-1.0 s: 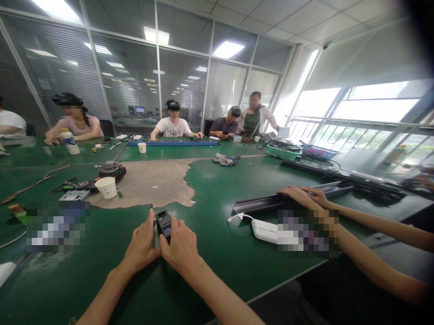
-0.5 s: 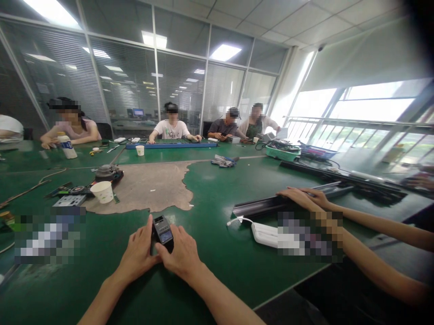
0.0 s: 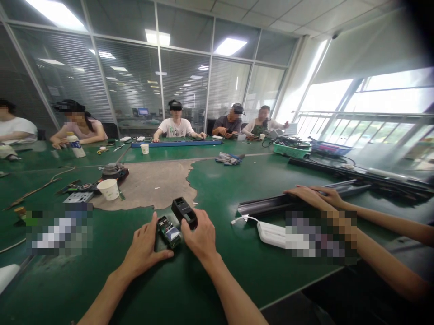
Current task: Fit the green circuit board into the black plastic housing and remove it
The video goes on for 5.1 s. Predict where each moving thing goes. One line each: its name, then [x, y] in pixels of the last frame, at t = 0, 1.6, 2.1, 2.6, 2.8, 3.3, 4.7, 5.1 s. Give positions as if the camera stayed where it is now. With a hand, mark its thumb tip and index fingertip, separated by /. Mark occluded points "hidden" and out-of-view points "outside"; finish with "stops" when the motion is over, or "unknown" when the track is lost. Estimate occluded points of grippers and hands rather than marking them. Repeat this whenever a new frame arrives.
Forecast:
black plastic housing: [184, 213] [161, 223] [164, 224] [165, 224] [164, 226] [165, 220] [162, 218] [159, 226]
green circuit board: [168, 232] hidden hidden hidden hidden [158, 234] [156, 235] [159, 233]
left hand: [169, 250]/[158, 214] [167, 244]/[147, 209] [166, 243]/[154, 207] unknown
right hand: [187, 222]/[190, 213] [162, 232]/[168, 223] [161, 236]/[171, 212] [165, 232]/[170, 219] [164, 236]/[168, 221] [166, 227]/[171, 217] [162, 225]/[167, 217] [160, 234]/[165, 225]

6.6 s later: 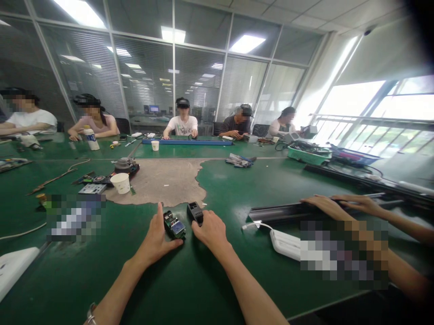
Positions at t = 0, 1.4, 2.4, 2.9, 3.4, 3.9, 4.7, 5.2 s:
black plastic housing: [195, 214] [170, 222] [192, 213] [194, 211] [172, 218] [168, 223] [170, 225] [188, 207]
green circuit board: [174, 226] hidden [171, 225] [172, 227] [164, 232] hidden hidden [174, 227]
right hand: [196, 220]/[202, 217] [173, 231]/[177, 216] [193, 222]/[199, 219] [197, 216]/[200, 207] [173, 224]/[177, 215] [169, 231]/[175, 222] [169, 234]/[178, 226] [190, 216]/[195, 210]

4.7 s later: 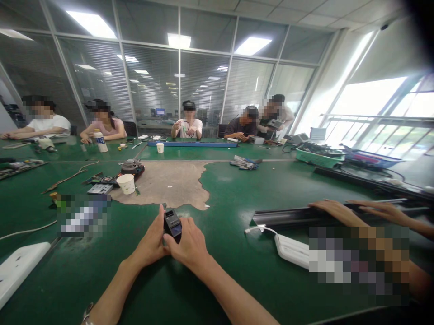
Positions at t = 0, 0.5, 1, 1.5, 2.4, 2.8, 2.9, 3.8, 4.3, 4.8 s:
black plastic housing: [172, 225] [190, 208] [196, 215] [174, 218] [173, 226] [182, 210] [187, 210] [182, 212] [172, 219] [174, 226]
green circuit board: hidden [176, 227] [173, 228] hidden hidden [172, 228] [174, 227] [172, 226] [165, 233] hidden
right hand: [171, 234]/[179, 226] [192, 217]/[197, 211] [197, 224]/[203, 217] [176, 224]/[179, 218] [174, 235]/[181, 231] [184, 220]/[189, 221] [188, 219]/[193, 219] [185, 218]/[190, 219] [173, 227]/[179, 222] [171, 236]/[181, 229]

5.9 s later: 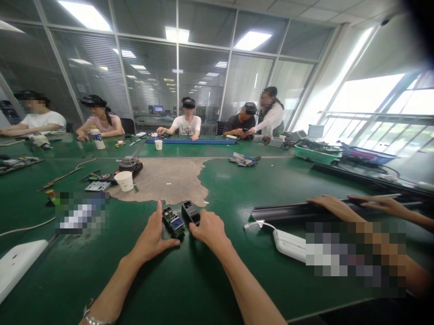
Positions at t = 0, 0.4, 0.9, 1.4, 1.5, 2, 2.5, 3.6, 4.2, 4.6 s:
black plastic housing: [191, 213] [191, 213] [175, 213] [174, 216] [173, 218] [173, 222] [175, 213] [177, 212] [171, 222] [171, 222]
green circuit board: [173, 223] [172, 223] [167, 226] [166, 231] [166, 230] [167, 229] [168, 228] [170, 226] hidden hidden
left hand: [176, 241]/[160, 203] [177, 238]/[160, 203] [177, 238]/[158, 203] [177, 241]/[160, 204] [177, 241]/[160, 204] [175, 240]/[170, 207] [177, 242]/[158, 204] [175, 238]/[158, 203] [173, 239]/[164, 206] [171, 237]/[166, 205]
right hand: [193, 223]/[201, 218] [195, 221]/[202, 216] [178, 222]/[182, 217] [177, 225]/[181, 218] [177, 225]/[181, 219] [175, 231]/[181, 224] [178, 220]/[183, 214] [182, 218]/[184, 210] [171, 231]/[176, 220] [172, 233]/[178, 226]

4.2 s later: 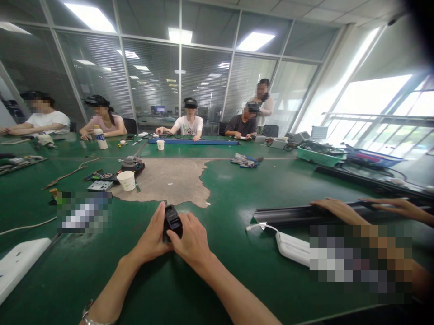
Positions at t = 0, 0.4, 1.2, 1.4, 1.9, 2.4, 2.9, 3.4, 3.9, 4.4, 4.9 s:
black plastic housing: [173, 222] [173, 222] [191, 207] [191, 213] [192, 214] [174, 215] [173, 221] [173, 222] [177, 212] [193, 213] [183, 209]
right hand: [173, 231]/[178, 220] [174, 234]/[180, 226] [194, 216]/[197, 210] [195, 223]/[200, 218] [195, 220]/[198, 217] [175, 224]/[180, 217] [173, 231]/[178, 223] [173, 233]/[180, 224] [181, 220]/[185, 212] [196, 222]/[203, 216] [186, 215]/[190, 203]

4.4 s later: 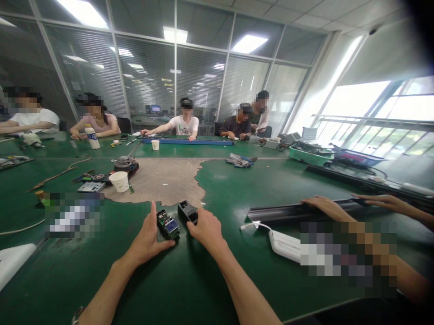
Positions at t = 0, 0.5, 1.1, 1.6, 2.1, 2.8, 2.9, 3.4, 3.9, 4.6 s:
black plastic housing: [188, 213] [178, 210] [169, 217] [169, 217] [167, 223] [168, 220] [169, 215] [186, 214] [182, 208] [164, 220]
green circuit board: [167, 226] [166, 224] [161, 231] [161, 231] [162, 230] [162, 230] [162, 230] [168, 226] [165, 225] [157, 233]
right hand: [191, 222]/[198, 216] [181, 215]/[185, 203] [169, 228]/[175, 208] [169, 228]/[173, 215] [168, 231]/[173, 224] [170, 228]/[174, 223] [173, 223]/[176, 217] [189, 224]/[195, 219] [183, 217]/[187, 214] [164, 232]/[172, 224]

